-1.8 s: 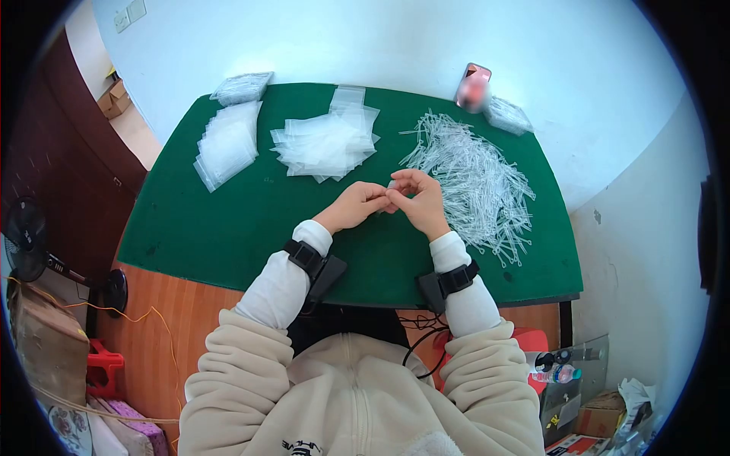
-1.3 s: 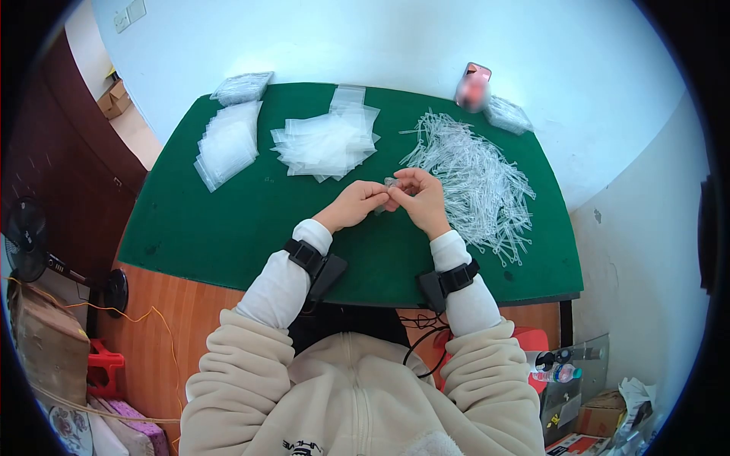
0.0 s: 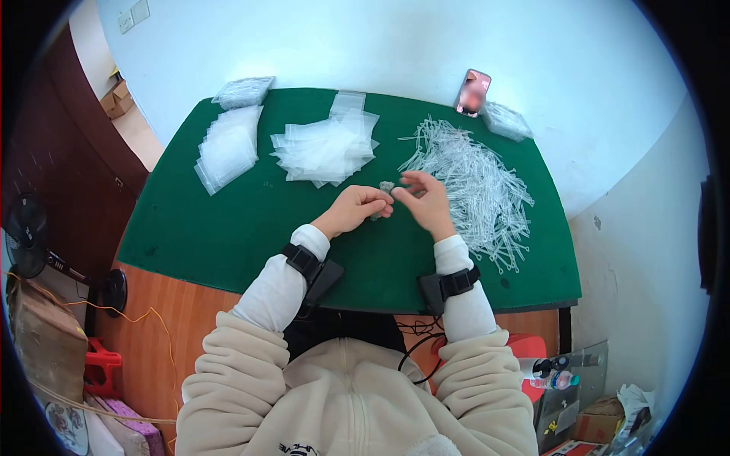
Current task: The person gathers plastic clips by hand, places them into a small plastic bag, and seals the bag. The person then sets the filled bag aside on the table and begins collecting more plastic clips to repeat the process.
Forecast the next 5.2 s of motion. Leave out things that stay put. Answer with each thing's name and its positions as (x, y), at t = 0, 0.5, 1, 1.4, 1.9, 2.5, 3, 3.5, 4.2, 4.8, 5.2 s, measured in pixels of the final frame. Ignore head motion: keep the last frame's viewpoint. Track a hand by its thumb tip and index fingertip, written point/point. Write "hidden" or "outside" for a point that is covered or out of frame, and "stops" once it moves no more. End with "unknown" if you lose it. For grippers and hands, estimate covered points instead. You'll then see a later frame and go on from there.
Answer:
bunch of clear plastic clips: (383, 196) (367, 187) (380, 196) (384, 200) (387, 196) (380, 192) (376, 189) (341, 165) (374, 202) (384, 198) (385, 200)
left hand: (384, 203)/(391, 205) (372, 185)/(379, 186) (383, 198)/(391, 201) (386, 200)/(395, 203) (387, 201)/(398, 200) unknown
right hand: (402, 193)/(407, 180) (429, 194)/(428, 191) (396, 191)/(397, 171) (395, 191)/(395, 174) (396, 191)/(396, 172) (428, 184)/(431, 181) (413, 215)/(428, 214) (397, 209)/(400, 208) (397, 195)/(401, 186) (389, 199)/(392, 195) (384, 203)/(387, 201)

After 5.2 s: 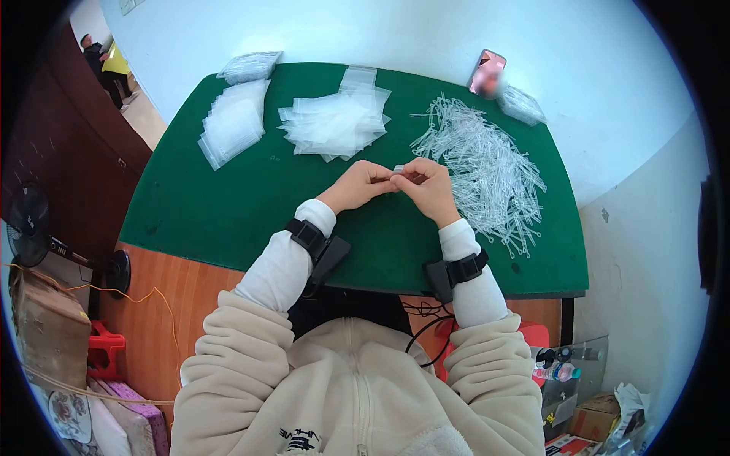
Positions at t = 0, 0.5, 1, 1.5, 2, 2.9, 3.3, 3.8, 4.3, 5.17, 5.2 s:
bunch of clear plastic clips: (397, 176) (397, 175) (397, 174) (397, 173) (385, 165) (382, 157) (380, 156) (377, 159) (396, 171) (386, 167) (387, 167)
left hand: (396, 186)/(397, 185) (395, 186)/(398, 184) (396, 185)/(401, 183) (396, 184)/(400, 183) (390, 167)/(395, 169) (380, 150)/(394, 156) (378, 149)/(392, 152) (382, 155)/(389, 154) (395, 180)/(396, 180) (392, 170)/(396, 173) (392, 169)/(396, 173)
right hand: (396, 178)/(399, 177) (397, 178)/(400, 177) (423, 167)/(428, 162) (449, 179)/(445, 178) (427, 162)/(429, 164) (397, 175)/(400, 171) (392, 180)/(392, 171) (425, 168)/(425, 159) (452, 186)/(449, 180) (417, 170)/(416, 166) (417, 169)/(416, 164)

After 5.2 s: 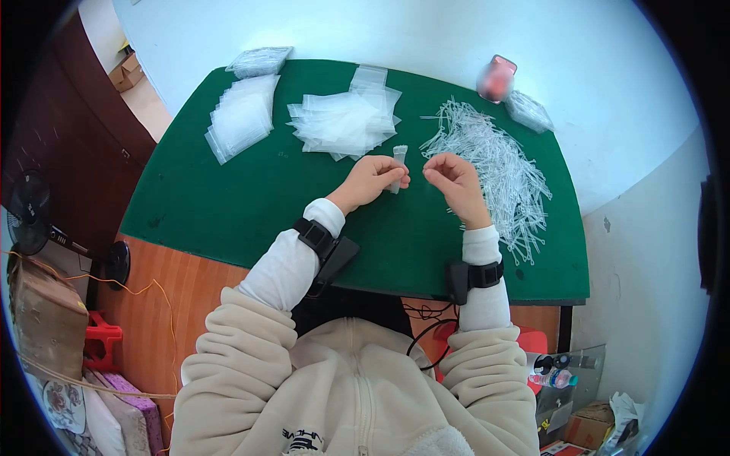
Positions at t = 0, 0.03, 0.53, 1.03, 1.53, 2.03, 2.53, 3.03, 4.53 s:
bunch of clear plastic clips: (397, 169) (397, 169) (409, 183) (409, 182) (408, 176) (409, 176) (408, 177) (407, 177) (319, 145)
left hand: (402, 171)/(406, 175) (403, 171)/(406, 175) (413, 183)/(419, 188) (412, 186)/(420, 189) (408, 186)/(412, 184) (408, 187)/(406, 186) (408, 186)/(411, 182) (407, 186)/(409, 183) (314, 136)/(323, 136)
right hand: (428, 174)/(427, 169) (428, 172)/(427, 167) (426, 163)/(425, 156) (420, 168)/(418, 156) (415, 174)/(415, 161) (411, 179)/(413, 166) (412, 178)/(415, 167) (412, 177)/(415, 165) (344, 109)/(343, 104)

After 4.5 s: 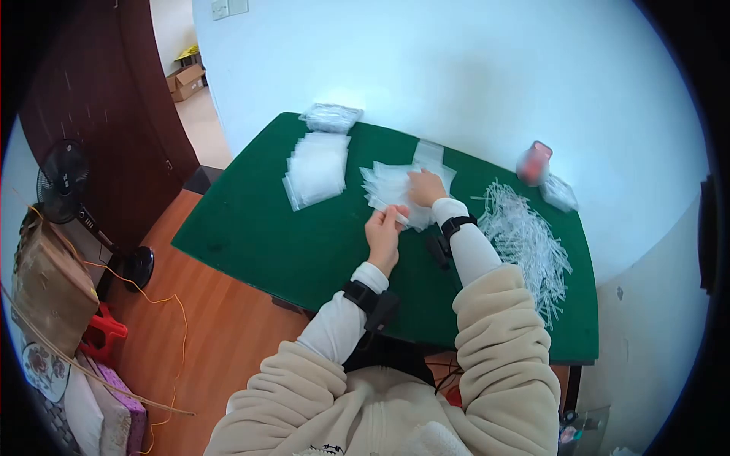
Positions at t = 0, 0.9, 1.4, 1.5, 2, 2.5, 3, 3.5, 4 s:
bunch of clear plastic clips: (394, 214) (419, 232) (427, 236) (428, 231) (444, 239) (452, 254) (454, 269) (457, 272) (460, 276)
small clear zip bag: (415, 187) (464, 266) (451, 259) (452, 255) (456, 249) (448, 279) stops
left hand: (391, 205)/(398, 207) (418, 219)/(423, 217) (428, 222)/(432, 221) (427, 219)/(431, 217) (439, 226)/(443, 225) (454, 255)/(456, 259) (453, 260)/(454, 261) (446, 274)/(444, 268) (459, 265)/(456, 261)
right hand: (410, 183)/(409, 177) (479, 285)/(484, 277) (441, 270)/(456, 237) (443, 269)/(458, 236) (447, 258)/(467, 229) (468, 238)/(469, 236) (459, 246)/(461, 251) (460, 251)/(466, 256) (469, 255)/(472, 258)

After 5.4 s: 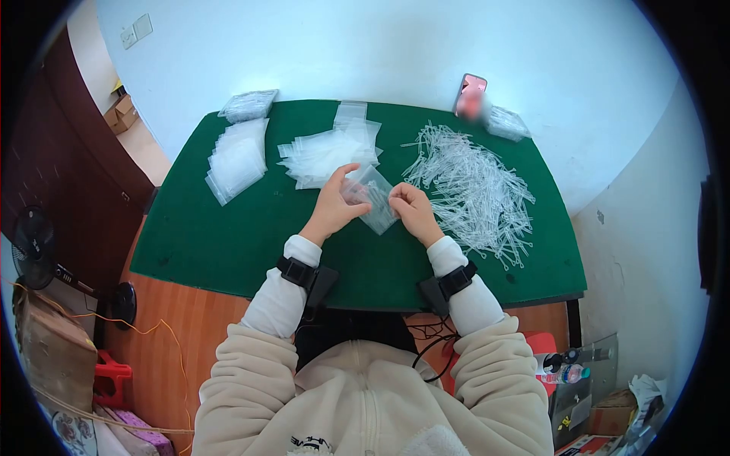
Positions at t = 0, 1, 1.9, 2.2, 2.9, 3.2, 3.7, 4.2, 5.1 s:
bunch of clear plastic clips: (372, 197) (375, 200) (378, 190) (376, 197) (370, 204) (371, 202) (369, 192) (380, 201) (361, 212)
small clear zip bag: (372, 198) (377, 201) (376, 185) (378, 191) (372, 198) (373, 196) (371, 194) (382, 197) (361, 212)
left hand: (366, 207)/(359, 168) (359, 183)/(361, 191) (350, 175)/(354, 183) (353, 176)/(357, 189) (347, 175)/(359, 187) (348, 174)/(357, 180) (350, 181)/(356, 168) (363, 192)/(366, 171) (350, 185)/(347, 190)
right hand: (387, 202)/(388, 204) (400, 184)/(399, 195) (406, 179)/(401, 188) (405, 181)/(398, 198) (393, 189)/(385, 205) (395, 187)/(387, 198) (381, 200)/(393, 172) (381, 206)/(380, 200) (374, 231)/(372, 226)

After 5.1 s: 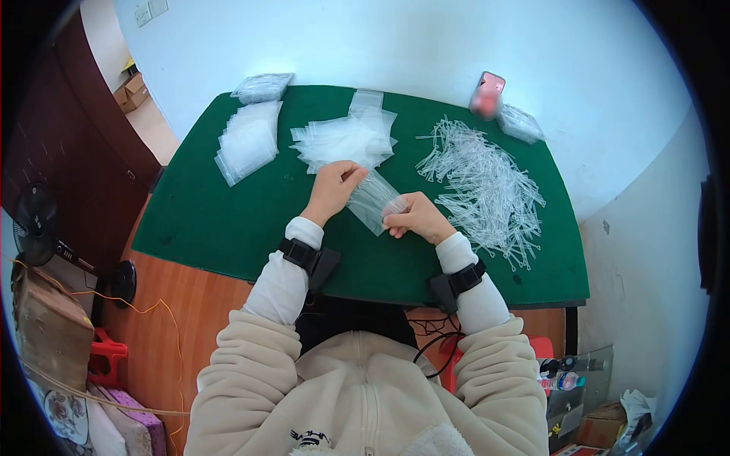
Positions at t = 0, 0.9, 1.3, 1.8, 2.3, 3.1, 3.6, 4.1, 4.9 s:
bunch of clear plastic clips: (374, 201) (392, 227) (394, 225) (397, 227) (389, 226) stops
small clear zip bag: (374, 201) (391, 223) stops
left hand: (365, 173)/(361, 178) (387, 196)/(384, 200) (376, 196)/(372, 195) (380, 199)/(376, 198) (350, 210)/(347, 207) unknown
right hand: (386, 221)/(384, 216) (402, 189)/(400, 193) (406, 184)/(407, 182) (404, 197)/(406, 196) stops

